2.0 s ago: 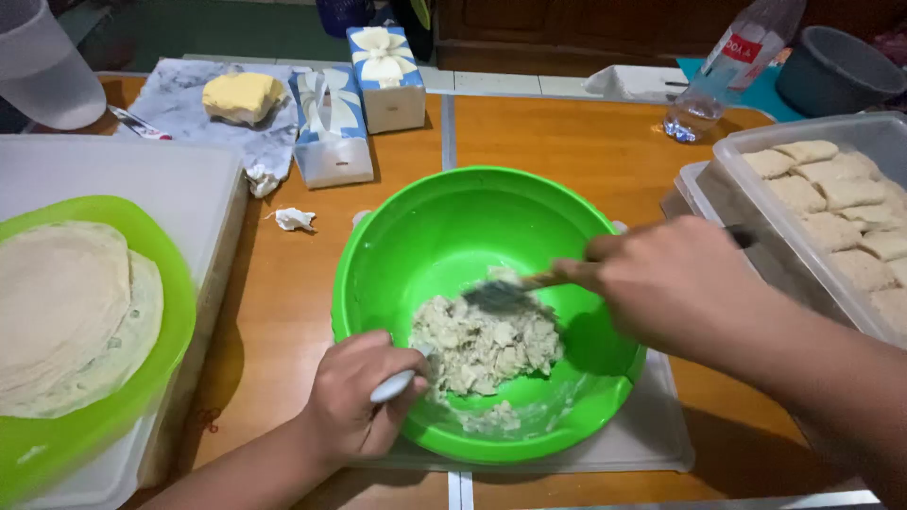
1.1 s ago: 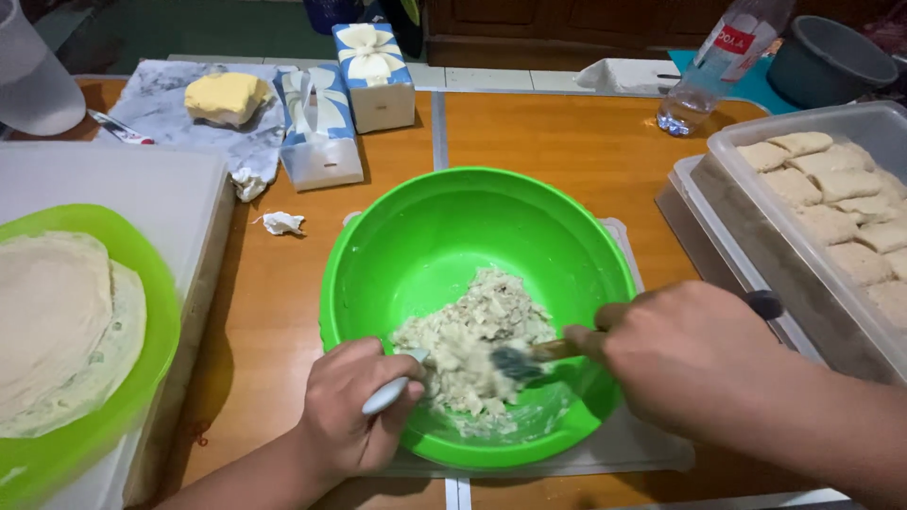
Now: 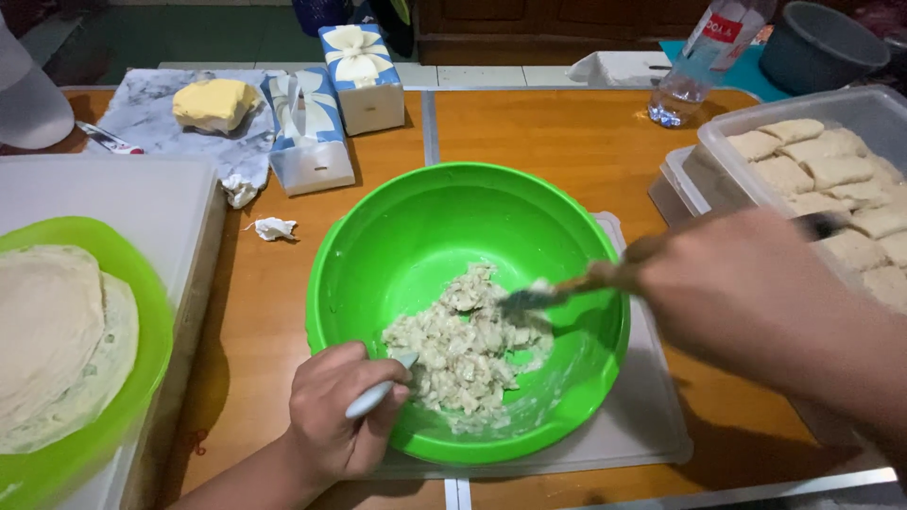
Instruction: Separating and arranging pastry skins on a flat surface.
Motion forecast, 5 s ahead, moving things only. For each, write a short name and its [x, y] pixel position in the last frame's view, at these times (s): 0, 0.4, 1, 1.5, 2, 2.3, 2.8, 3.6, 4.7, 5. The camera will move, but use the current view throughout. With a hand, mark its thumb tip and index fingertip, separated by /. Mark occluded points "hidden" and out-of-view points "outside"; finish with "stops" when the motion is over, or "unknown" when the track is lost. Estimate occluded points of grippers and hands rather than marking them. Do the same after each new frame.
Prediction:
wooden-handled spatula: [659, 265] [625, 273] [575, 288] [591, 288] [593, 251] [596, 262] [603, 274] [591, 220] [568, 216] [534, 260]
left hand: [405, 378]/[397, 378] [410, 386]/[402, 386] [407, 388]/[399, 388] [404, 385]/[395, 388] [403, 388]/[393, 390] [405, 389]/[394, 389] [403, 390]/[391, 391] stops
right hand: [655, 284]/[604, 275] [595, 301]/[605, 297] [577, 304]/[523, 318] [589, 306]/[593, 313] [597, 266]/[599, 274] [589, 283]/[586, 279] [605, 292]/[587, 289] [592, 238]/[549, 249] [566, 233]/[520, 252] [533, 282]/[537, 289]

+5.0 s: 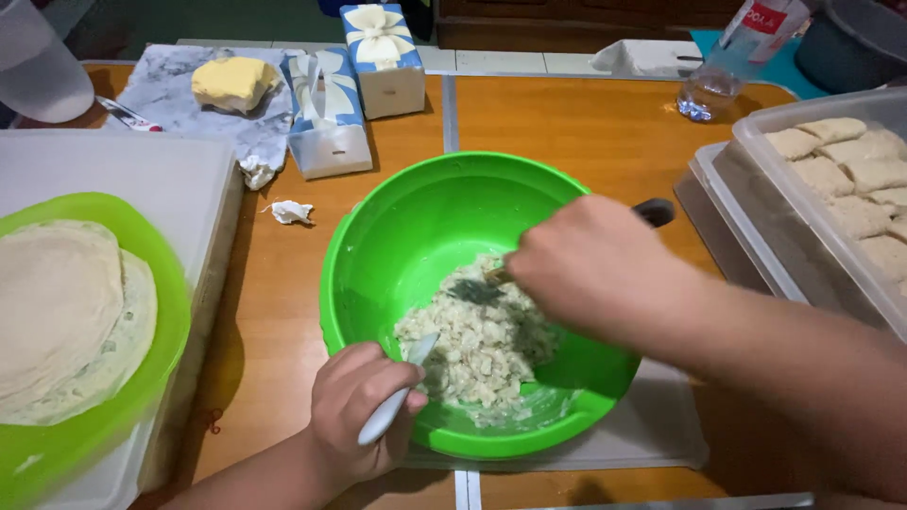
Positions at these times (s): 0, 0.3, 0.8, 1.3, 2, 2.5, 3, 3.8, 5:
wooden-handled spatula: [558, 255] [614, 209] [620, 238] [615, 266] [525, 309] [541, 289] [541, 289] [613, 218] [633, 210]
small pale blue spoon: [398, 391] [392, 383] [365, 343] [374, 320] [354, 320] [357, 321] [353, 321] [348, 323] [337, 317]
chunky white filling: [473, 336] [477, 340] [476, 335] [477, 331] [453, 342] [462, 342] [466, 340] [475, 336] [484, 337]
left hand: [425, 385]/[411, 373] [416, 380]/[404, 364] [376, 344]/[371, 329] [374, 322]/[380, 309] [355, 331]/[359, 313] [357, 333]/[364, 315] [354, 330]/[361, 315] [343, 334]/[350, 316] [330, 327]/[340, 309]
right hand: [557, 276]/[560, 283] [626, 226]/[579, 234] [608, 260]/[568, 275] [608, 291]/[555, 300] [520, 341]/[533, 339] [542, 312]/[528, 314] [541, 302]/[484, 315] [612, 235]/[606, 228] [628, 231]/[613, 229]

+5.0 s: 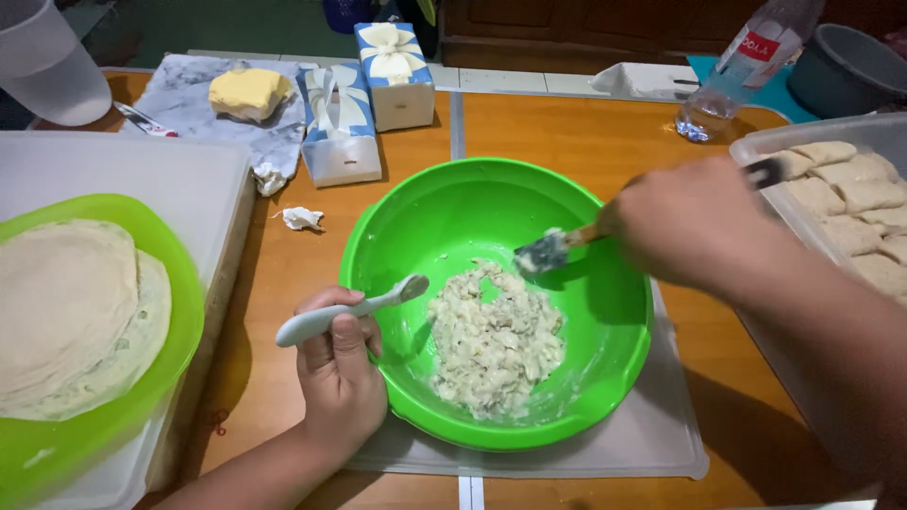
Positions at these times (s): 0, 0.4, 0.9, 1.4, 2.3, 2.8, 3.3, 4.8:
green mixing bowl: [496, 303] [498, 303] [499, 304] [500, 308] [510, 316] [504, 309] [502, 306] [496, 293]
wooden-handled spatula: [645, 215] [516, 260] [648, 233] [635, 216] [652, 282] [637, 291] [627, 278] [656, 248]
small pale blue spoon: [353, 310] [350, 308] [354, 308] [354, 310] [358, 311] [360, 304] [360, 303] [389, 297]
chunky white filling: [493, 337] [490, 355] [499, 352] [500, 354] [480, 349] [482, 354] [478, 358] [499, 346]
left hand: [346, 320]/[355, 303] [342, 319]/[356, 301] [348, 317]/[359, 300] [349, 317]/[360, 301] [350, 319]/[360, 302] [355, 311]/[367, 297] [357, 310]/[368, 295] [392, 304]/[400, 290]
right hand: [639, 235]/[624, 233] [519, 266]/[500, 267] [629, 258]/[596, 274] [623, 232]/[598, 245] [639, 315]/[614, 309] [633, 298]/[575, 299] [631, 279]/[571, 288] [647, 269]/[594, 250]

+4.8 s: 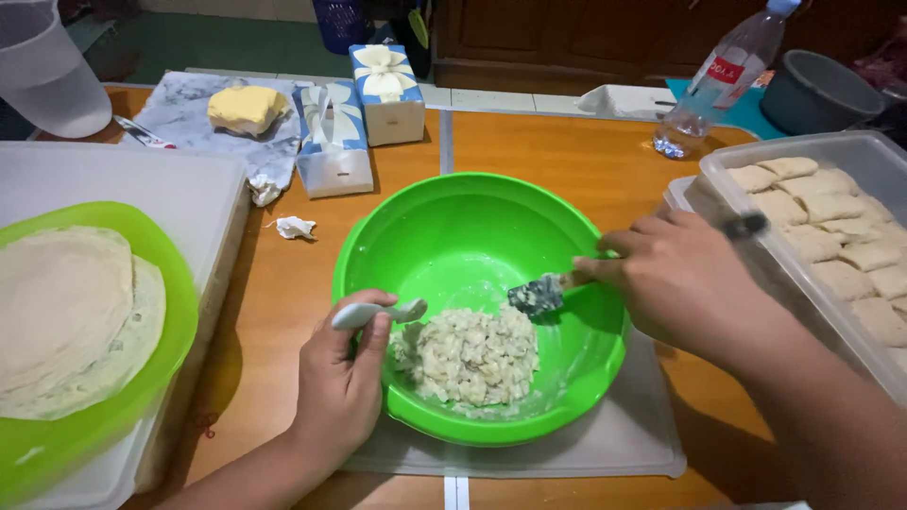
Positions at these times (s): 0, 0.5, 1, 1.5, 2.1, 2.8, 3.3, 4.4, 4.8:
green mixing bowl: [480, 307] [481, 316] [488, 311] [487, 306] [524, 111] [519, 134] stops
wooden-handled spatula: [632, 262] [650, 81] stops
small pale blue spoon: [378, 313] [401, 345] [586, 412] [593, 313] [615, 123] [565, 172] stops
lime green square plate: [78, 341] [78, 341] [78, 341] [78, 341] [78, 341] [78, 341] [18, 351] [420, 348] [470, 361]
stack of round pastry skins: [69, 322] [69, 322] [69, 322] [69, 322] [69, 322] [69, 322] [44, 312] [421, 321] [475, 342]
left hand: [381, 319]/[388, 306] [398, 364]/[420, 319] [525, 405]/[529, 358] [374, 334]/[364, 290] [434, 118]/[442, 106] [426, 173]/[396, 120] outside [288, 362]/[275, 306] [351, 365]/[353, 319]
right hand: [625, 282]/[574, 265] [673, 329]/[694, 320] [538, 417]/[526, 349] [610, 319]/[604, 277] [632, 104]/[626, 86] [615, 126]/[642, 99] [328, 266]/[331, 250] [554, 339]/[554, 353] [587, 386]/[592, 399]

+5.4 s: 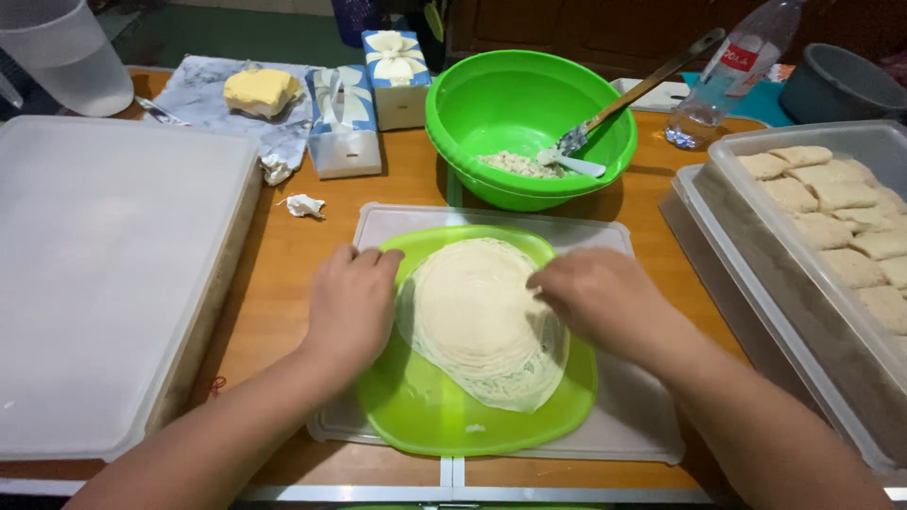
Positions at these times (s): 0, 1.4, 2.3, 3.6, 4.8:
left hand: [382, 282]/[395, 258] [447, 322]/[450, 308] [414, 287]/[421, 278] [412, 317]/[417, 315] [446, 359]/[442, 348]
right hand: [540, 304]/[535, 292] [538, 331]/[536, 320] [516, 262]/[514, 252] [490, 376]/[469, 355] [490, 373]/[478, 353]

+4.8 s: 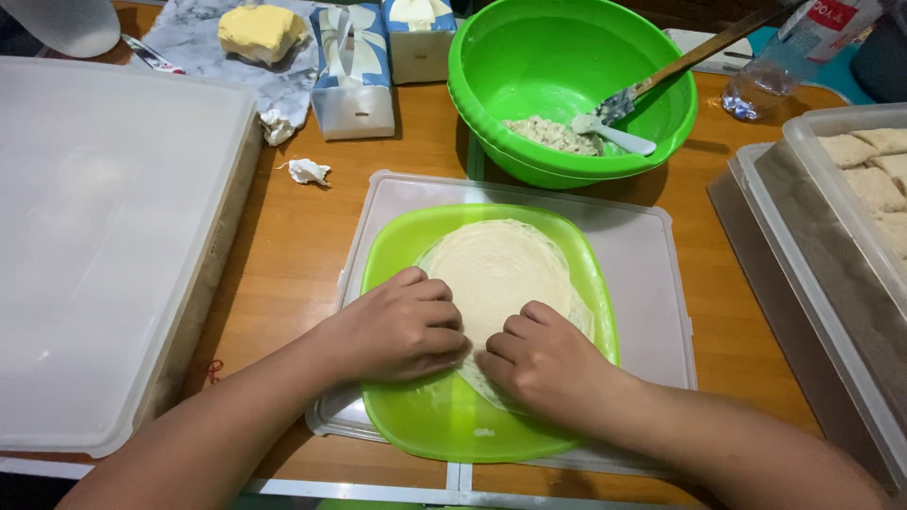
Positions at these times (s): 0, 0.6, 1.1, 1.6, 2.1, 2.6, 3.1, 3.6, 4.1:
left hand: [457, 361]/[454, 349] [472, 374]/[461, 354] [478, 367]/[464, 359] [478, 374]/[469, 352] [482, 360]/[474, 353] [483, 364]/[475, 348] [479, 356]/[484, 338] [476, 344]/[476, 329] [467, 357]/[462, 343]
right hand: [505, 378]/[493, 355] [504, 372]/[507, 361] [496, 379]/[507, 370] [496, 372]/[507, 363] [495, 383]/[503, 348] [496, 362]/[504, 346] [497, 352]/[506, 340] [491, 370]/[495, 289] [500, 356]/[505, 338]

